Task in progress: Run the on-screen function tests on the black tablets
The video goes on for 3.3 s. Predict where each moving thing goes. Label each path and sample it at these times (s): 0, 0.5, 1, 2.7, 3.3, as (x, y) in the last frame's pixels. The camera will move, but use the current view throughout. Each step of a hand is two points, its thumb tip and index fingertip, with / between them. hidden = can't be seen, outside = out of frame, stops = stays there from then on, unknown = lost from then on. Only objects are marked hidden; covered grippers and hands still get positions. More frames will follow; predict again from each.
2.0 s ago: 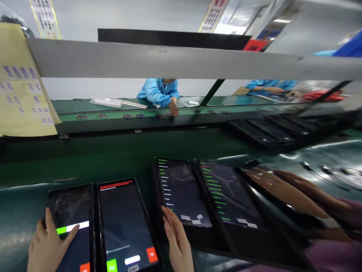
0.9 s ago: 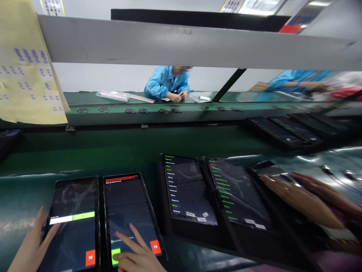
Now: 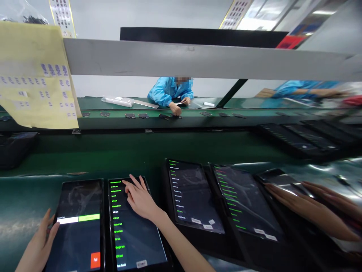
left hand: (56, 219)/(50, 208) (57, 219)/(51, 210) (57, 220)/(50, 210) (45, 242)/(40, 220) (67, 244)/(55, 218)
right hand: (131, 194)/(125, 194) (132, 189)/(126, 190) (133, 195)/(126, 194) (135, 207)/(132, 208) (137, 204)/(136, 208)

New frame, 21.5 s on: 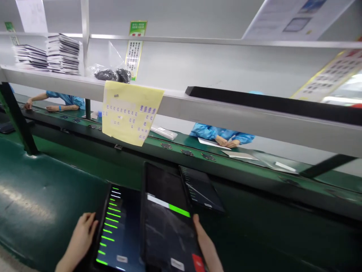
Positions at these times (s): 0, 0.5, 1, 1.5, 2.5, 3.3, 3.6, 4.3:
black tablet: (169, 219) (124, 208) (89, 199) (91, 199) (91, 199) (87, 199) (104, 166) (119, 152)
black tray with two tablets: (136, 230) (201, 254) (171, 246) (177, 267) stops
right hand: (189, 214)/(176, 210) (231, 258)/(217, 247) outside outside outside outside outside/(194, 271) (185, 266)/(176, 254)

